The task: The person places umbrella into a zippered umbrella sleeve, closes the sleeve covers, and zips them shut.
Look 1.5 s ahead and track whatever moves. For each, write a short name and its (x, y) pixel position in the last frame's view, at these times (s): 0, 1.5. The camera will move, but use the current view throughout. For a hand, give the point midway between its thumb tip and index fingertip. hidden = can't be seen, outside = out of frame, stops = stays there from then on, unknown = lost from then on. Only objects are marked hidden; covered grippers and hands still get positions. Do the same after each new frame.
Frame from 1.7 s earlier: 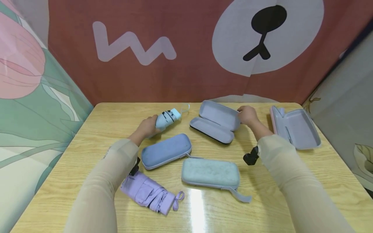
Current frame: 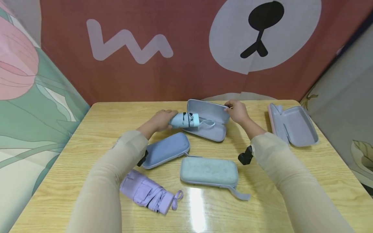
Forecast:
light blue folded umbrella: (183, 120) (195, 124)
left hand: (177, 120) (189, 121)

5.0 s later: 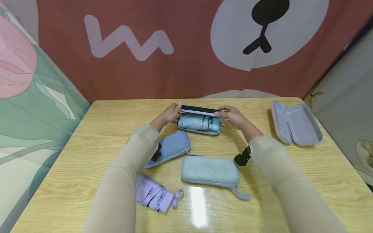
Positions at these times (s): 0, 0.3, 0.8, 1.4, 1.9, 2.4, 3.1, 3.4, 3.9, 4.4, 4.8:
left hand: (182, 105) (183, 109) (183, 114) (182, 118) (184, 116) (184, 115) (190, 114) (190, 113) (196, 115) stops
right hand: (218, 111) (216, 114) (216, 115) (215, 119) (212, 120) (209, 120) stops

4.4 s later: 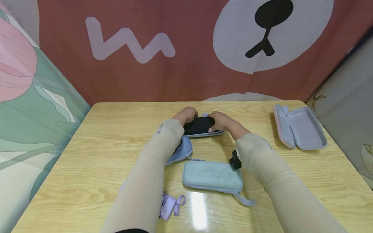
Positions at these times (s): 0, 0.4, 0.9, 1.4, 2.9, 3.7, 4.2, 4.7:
left hand: (197, 117) (197, 119) (196, 118) (188, 116) (179, 124) (179, 124) (181, 126) (180, 127)
right hand: (210, 122) (210, 123) (210, 123) (210, 123) (210, 125) (208, 126) (208, 126) (207, 131)

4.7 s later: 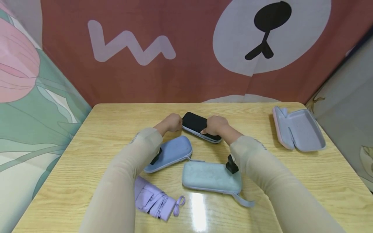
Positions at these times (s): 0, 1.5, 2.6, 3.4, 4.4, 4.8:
right hand: (207, 132) (207, 135) (204, 138) (199, 128) stops

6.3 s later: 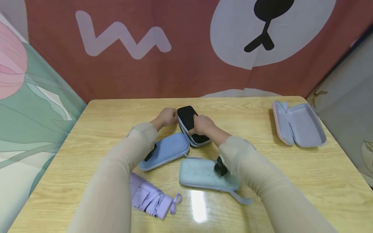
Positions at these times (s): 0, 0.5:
right hand: (192, 124) (196, 131)

